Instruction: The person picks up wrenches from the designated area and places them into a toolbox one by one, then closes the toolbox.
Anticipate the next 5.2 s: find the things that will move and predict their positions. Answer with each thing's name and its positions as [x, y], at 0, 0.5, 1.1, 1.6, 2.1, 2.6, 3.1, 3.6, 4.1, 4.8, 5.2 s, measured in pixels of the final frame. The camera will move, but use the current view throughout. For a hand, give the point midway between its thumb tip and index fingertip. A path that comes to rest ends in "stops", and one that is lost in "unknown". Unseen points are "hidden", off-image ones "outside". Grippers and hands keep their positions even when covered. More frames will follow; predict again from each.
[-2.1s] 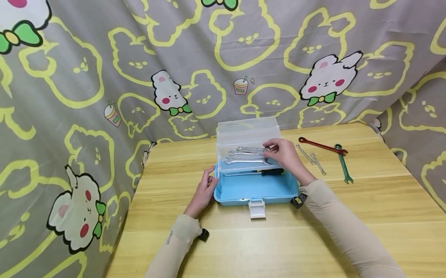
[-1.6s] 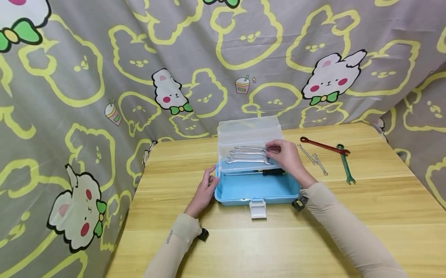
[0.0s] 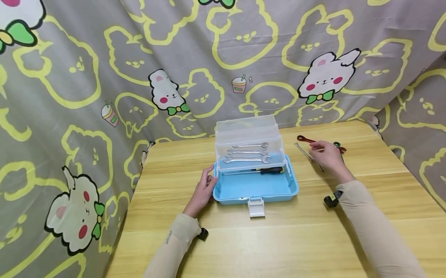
small silver wrench: [320, 166] [315, 160] [314, 163] [315, 163] [310, 154] [302, 150] [297, 149] [292, 151] [286, 155] [281, 155] [280, 153]
right hand: [311, 148] [319, 161] [319, 166] [318, 164] [312, 155] [304, 152] [299, 152] [294, 154] [288, 157] [284, 155] [282, 152]

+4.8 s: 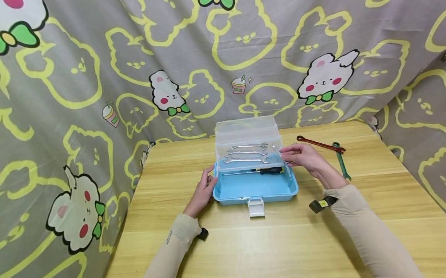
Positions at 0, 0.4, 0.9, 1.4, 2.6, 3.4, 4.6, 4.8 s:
right hand: [283, 155] [281, 152] [280, 149] [279, 150] [290, 139] [302, 153] [301, 158] [302, 158]

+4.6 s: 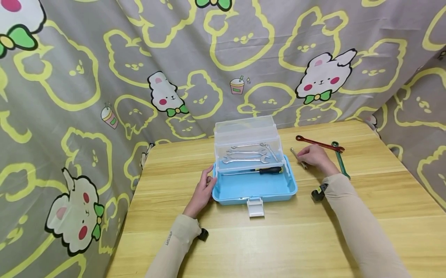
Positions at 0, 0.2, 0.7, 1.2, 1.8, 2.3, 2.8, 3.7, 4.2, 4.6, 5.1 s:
small silver open-end wrench: [298, 158] [300, 158] [299, 151] [293, 148] [289, 149] [283, 151] [271, 155] [248, 155] [243, 157] stops
right hand: [300, 158] [301, 158] [299, 151] [293, 146] [289, 147] [283, 149] [272, 153] [250, 155] [247, 158] stops

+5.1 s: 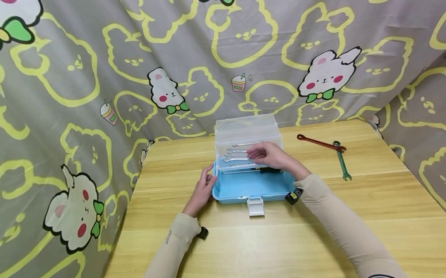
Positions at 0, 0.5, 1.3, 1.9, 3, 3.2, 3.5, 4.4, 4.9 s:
red wrench: [321, 143] [321, 143] [321, 143] [321, 143] [326, 140] [322, 140] [321, 140] [310, 135] [315, 123]
right hand: [251, 158] [256, 154] [321, 135] [337, 145] [335, 146] [333, 144] [331, 142] [324, 131] [330, 121]

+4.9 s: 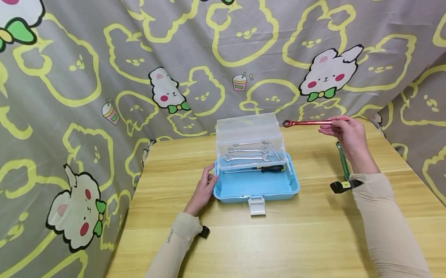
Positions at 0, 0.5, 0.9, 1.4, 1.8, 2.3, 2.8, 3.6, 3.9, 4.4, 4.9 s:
red wrench: [316, 122] [304, 124] [298, 124] [290, 124] [280, 125] [262, 129] [252, 130] [250, 133] [250, 133] stops
right hand: [332, 119] [320, 121] [315, 121] [306, 120] [293, 121] [274, 124] [263, 127] [265, 130] stops

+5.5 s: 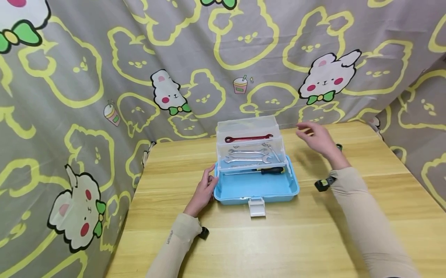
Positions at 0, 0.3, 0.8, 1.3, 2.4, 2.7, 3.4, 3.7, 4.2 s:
green wrench: [339, 147] [339, 147] [339, 147] [333, 163] [329, 162] [326, 160] [306, 141] stops
right hand: [299, 129] [342, 146] [352, 158] [332, 160] [326, 161] [324, 157] [307, 145] [302, 145] [300, 144]

